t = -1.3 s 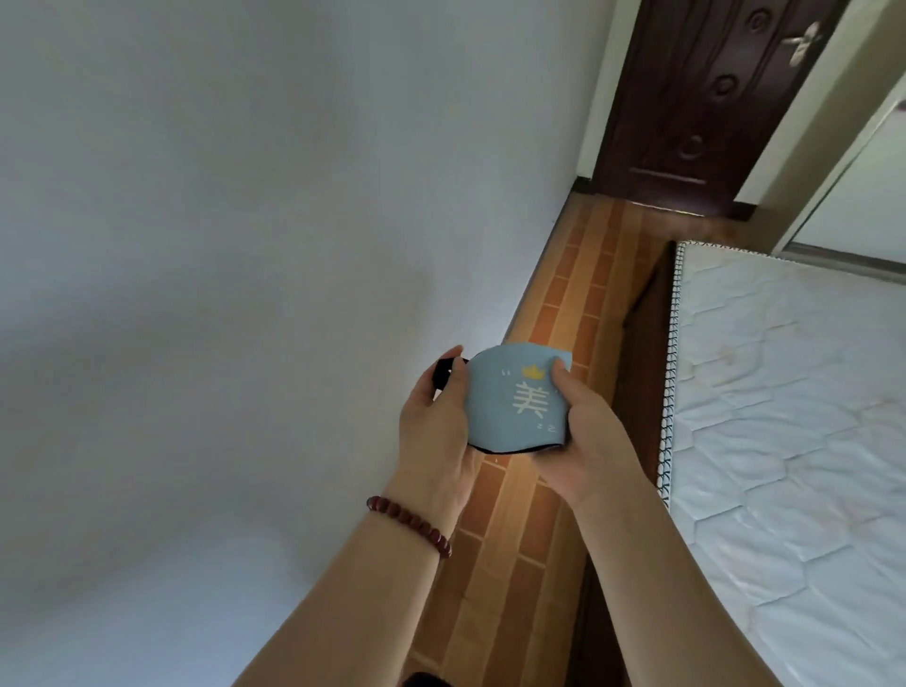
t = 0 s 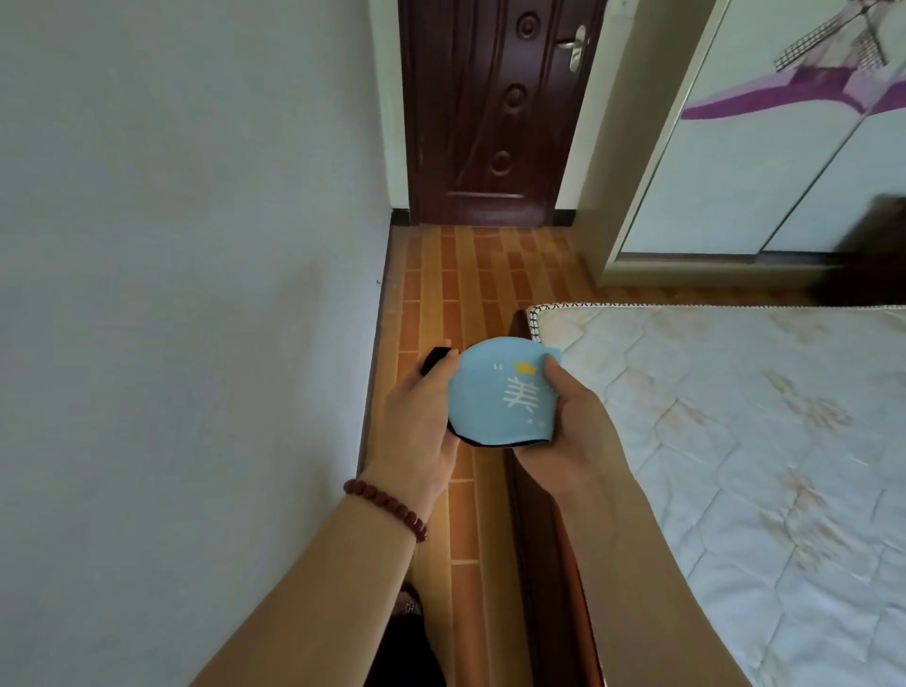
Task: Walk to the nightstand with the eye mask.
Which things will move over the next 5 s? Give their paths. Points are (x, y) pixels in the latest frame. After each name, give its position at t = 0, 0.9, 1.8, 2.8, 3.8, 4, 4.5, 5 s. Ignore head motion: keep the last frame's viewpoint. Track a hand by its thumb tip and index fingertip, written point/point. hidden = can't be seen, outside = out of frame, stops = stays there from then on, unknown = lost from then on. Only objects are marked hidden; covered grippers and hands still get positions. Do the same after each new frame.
light blue eye mask: (503, 392) (509, 153) (518, 96) (628, 66) (771, 66) (798, 74) outside outside
left hand: (460, 353)/(466, 353) (484, 131)/(492, 134) (503, 74)/(507, 80) (618, 49)/(628, 44) (776, 43)/(784, 40) (804, 51)/(812, 49) outside outside
right hand: (542, 354)/(507, 353) (524, 136)/(509, 141) (530, 86)/(518, 95) (642, 58)/(632, 67) (789, 62)/(782, 73) (816, 70)/(808, 82) outside outside

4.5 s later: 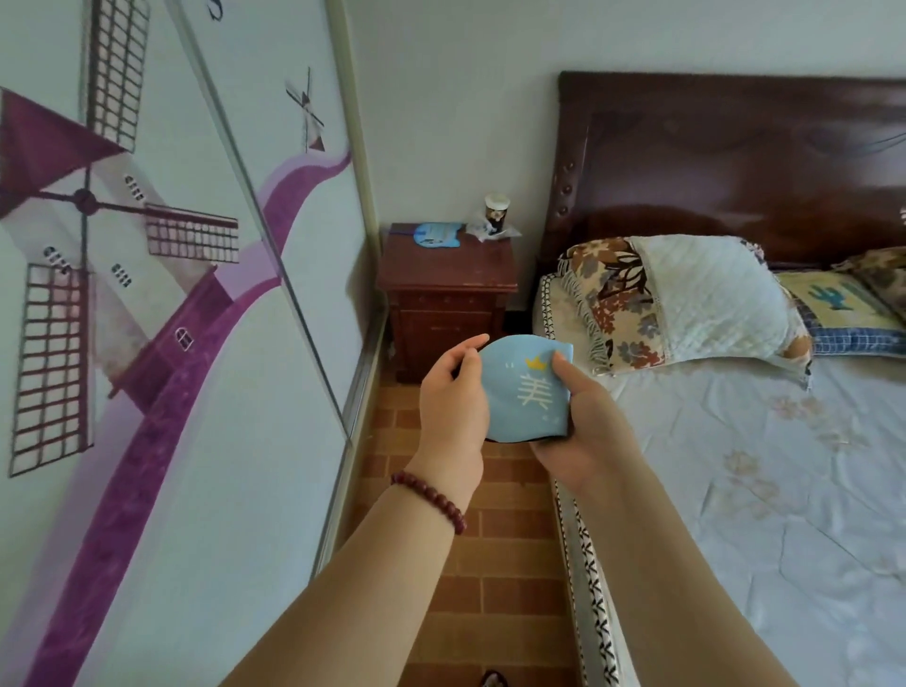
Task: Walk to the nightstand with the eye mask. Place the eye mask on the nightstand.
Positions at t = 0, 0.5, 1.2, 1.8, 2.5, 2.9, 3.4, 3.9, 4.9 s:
light blue eye mask: (524, 388) (489, 275) (453, 177) (465, 136) (451, 111) (454, 113) (455, 145) (450, 185) (439, 216)
left hand: (468, 346)/(494, 332) (467, 242)/(468, 238) (438, 160)/(437, 151) (450, 120)/(447, 122) (437, 103)/(439, 109) (444, 103)/(445, 109) (444, 138)/(446, 138) (440, 184)/(444, 180) (430, 219)/(425, 217)
right hand: (541, 355)/(520, 363) (503, 254)/(487, 263) (454, 163)/(452, 172) (466, 122)/(465, 132) (458, 102)/(449, 104) (459, 112)/(456, 112) (459, 145)/(458, 148) (453, 188)/(451, 191) (446, 222)/(447, 215)

